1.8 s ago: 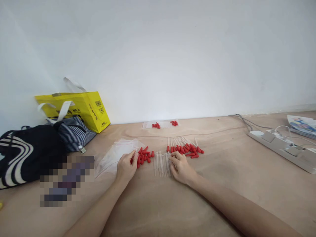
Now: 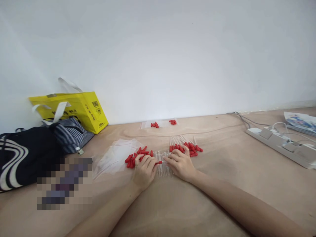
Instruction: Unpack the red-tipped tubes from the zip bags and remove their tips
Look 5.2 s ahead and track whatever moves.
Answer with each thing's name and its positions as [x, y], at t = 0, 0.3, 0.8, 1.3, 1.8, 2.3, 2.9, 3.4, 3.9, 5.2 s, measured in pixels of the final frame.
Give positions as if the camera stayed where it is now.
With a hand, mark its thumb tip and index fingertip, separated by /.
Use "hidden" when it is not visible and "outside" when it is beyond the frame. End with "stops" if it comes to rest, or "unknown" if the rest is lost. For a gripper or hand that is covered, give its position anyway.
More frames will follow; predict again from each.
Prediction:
clear tube: [165, 161] [166, 165] [166, 164] [176, 159] [174, 163] hidden hidden hidden hidden hidden
red rubber tip: [159, 163] [160, 165] [156, 165] [128, 153] [123, 159] hidden hidden hidden hidden hidden
clear tube: hidden hidden hidden [170, 142] [170, 142] [170, 142] [166, 138] [165, 163] [165, 167] [176, 158]
red rubber tip: hidden hidden hidden [170, 149] [170, 149] [170, 149] [163, 157] [156, 166] [160, 168] [125, 153]
left hand: [158, 163]/[158, 164] [160, 165]/[162, 165] [155, 165]/[159, 167] [129, 154]/[130, 149] [130, 154]/[129, 155] [157, 150]/[157, 151] [169, 141]/[167, 142] [154, 167]/[156, 169] [159, 169]/[162, 166] [127, 155]/[126, 150]
right hand: [167, 163]/[163, 160] [172, 164]/[165, 165] [172, 165]/[169, 165] [181, 156]/[172, 151] [175, 162]/[170, 162] [182, 154]/[179, 155] [184, 151]/[181, 152] [171, 166]/[166, 158] [170, 167]/[163, 167] [182, 158]/[175, 155]

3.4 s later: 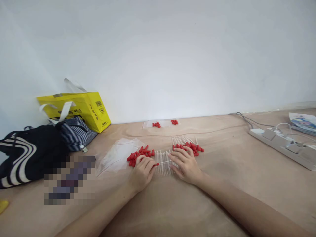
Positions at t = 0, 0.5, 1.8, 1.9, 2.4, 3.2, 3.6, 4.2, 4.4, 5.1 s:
clear tube: [165, 162] [166, 166] [177, 157] [178, 160] [177, 161] hidden hidden hidden hidden hidden
red rubber tip: [157, 165] [161, 167] [127, 152] [127, 153] [125, 157] [119, 157] [124, 158] stops
clear tube: hidden hidden hidden hidden hidden [184, 141] [160, 153] [166, 167] [166, 169] [166, 170]
red rubber tip: hidden hidden hidden hidden hidden hidden [166, 161] [160, 167] [159, 169] [159, 170]
left hand: [155, 166]/[156, 167] [160, 167]/[163, 165] [129, 154]/[128, 149] [129, 154]/[127, 151] [124, 152]/[126, 155] [126, 151]/[127, 151] [165, 155]/[168, 160] [160, 167]/[160, 167] [158, 168]/[158, 171] [157, 169]/[157, 174]
right hand: [172, 165]/[167, 157] [171, 166]/[163, 166] [183, 157]/[176, 155] [182, 159]/[176, 158] [181, 157]/[176, 156] [184, 146]/[184, 150] [168, 162]/[167, 163] [171, 165]/[169, 167] [171, 167]/[170, 170] [172, 169]/[171, 171]

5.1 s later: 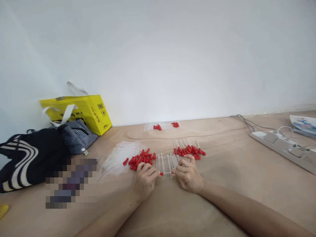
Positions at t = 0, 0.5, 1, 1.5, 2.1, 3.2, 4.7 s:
clear tube: [168, 173] [182, 159] [179, 163] [179, 164] hidden hidden hidden
red rubber tip: [161, 174] [148, 163] [131, 155] [123, 159] [125, 162] stops
clear tube: hidden hidden hidden hidden [180, 144] [166, 172] [156, 162]
red rubber tip: hidden hidden hidden hidden [181, 150] [171, 172] [191, 164]
left hand: [159, 172]/[159, 177] [144, 166]/[148, 161] [132, 156]/[131, 153] [129, 155]/[128, 155] [131, 156]/[131, 155] [159, 172]/[165, 175] [156, 158]/[157, 159]
right hand: [174, 172]/[173, 174] [185, 160]/[180, 159] [180, 162]/[177, 159] [182, 157]/[180, 156] [180, 147]/[182, 152] [174, 171]/[172, 172] [187, 154]/[187, 154]

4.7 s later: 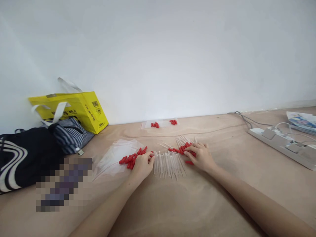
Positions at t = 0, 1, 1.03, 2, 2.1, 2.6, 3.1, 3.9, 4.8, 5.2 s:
clear tube: [164, 147] [162, 150] [162, 151] [163, 164] [163, 169] [162, 168] [152, 161] hidden hidden hidden
red rubber tip: [171, 149] [170, 155] [170, 156] [168, 164] [168, 169] [174, 168] [189, 166] [188, 166] [188, 166] hidden
clear tube: hidden [164, 147] [164, 147] [164, 147] [164, 147] [164, 147] [164, 147] [164, 147] [164, 147] [167, 165]
red rubber tip: hidden [172, 150] [172, 150] [172, 150] [172, 150] [172, 150] [172, 150] [172, 150] [176, 158] [178, 163]
left hand: [154, 157]/[154, 158] [160, 154]/[157, 151] [160, 155]/[158, 153] [162, 165]/[164, 166] [161, 167]/[163, 169] [156, 167]/[159, 170] [148, 157]/[150, 157] [149, 151]/[148, 153] [142, 152]/[148, 153] [156, 168]/[158, 162]
right hand: [185, 152]/[185, 152] [173, 155]/[174, 158] [173, 157]/[174, 159] [170, 165]/[169, 165] [171, 167]/[171, 169] [177, 169]/[177, 172] [188, 158]/[190, 160] [185, 153]/[186, 157] [169, 148]/[172, 149] [177, 161]/[179, 164]

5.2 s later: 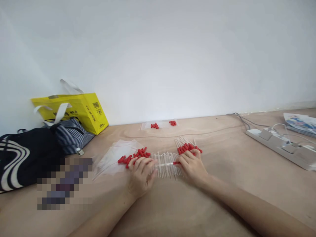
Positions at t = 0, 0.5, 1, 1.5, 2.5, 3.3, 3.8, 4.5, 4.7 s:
clear tube: [165, 165] [167, 175] [167, 176] [153, 168] [151, 162] hidden hidden hidden hidden
red rubber tip: [176, 163] [172, 174] [172, 176] [185, 164] [187, 167] hidden hidden hidden hidden
clear tube: hidden hidden hidden hidden hidden [162, 159] [163, 168] [164, 169] [157, 164]
red rubber tip: hidden hidden hidden hidden [192, 150] [170, 158] [168, 167] [170, 169] [177, 159]
left hand: [155, 168]/[158, 162] [162, 174]/[164, 177] [159, 174]/[164, 178] [151, 167]/[153, 169] [153, 159]/[151, 162] [160, 163]/[161, 156] [160, 167]/[162, 169] [158, 168]/[161, 170] [153, 165]/[155, 167]
right hand: [176, 161]/[178, 164] [173, 175]/[172, 175] [176, 175]/[175, 176] [185, 164]/[183, 164] [189, 149]/[190, 148] [176, 158]/[174, 159] [169, 167]/[168, 167] [173, 169]/[173, 171] [179, 160]/[178, 161]

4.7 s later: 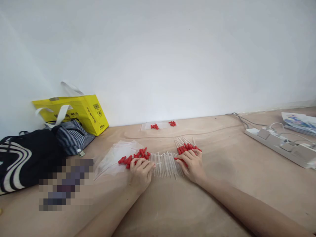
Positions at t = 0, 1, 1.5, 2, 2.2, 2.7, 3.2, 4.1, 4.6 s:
clear tube: hidden hidden hidden [171, 153] [165, 167] [162, 169] [164, 170] [155, 159] [151, 163]
red rubber tip: hidden hidden [186, 145] [180, 151] [171, 165] [167, 168] [169, 169] [185, 159] hidden
left hand: [153, 165]/[155, 167] [154, 164]/[154, 162] [156, 167]/[157, 160] [157, 167]/[159, 156] [163, 169]/[166, 165] [163, 167]/[165, 168] [159, 168]/[164, 169] [155, 156]/[155, 156] [152, 158]/[149, 161]
right hand: [179, 160]/[178, 161] [187, 144]/[189, 147] [187, 145]/[188, 146] [180, 152]/[179, 153] [174, 165]/[172, 167] [172, 168]/[170, 169] [175, 170]/[173, 171] [185, 153]/[184, 153] [190, 143]/[193, 144]

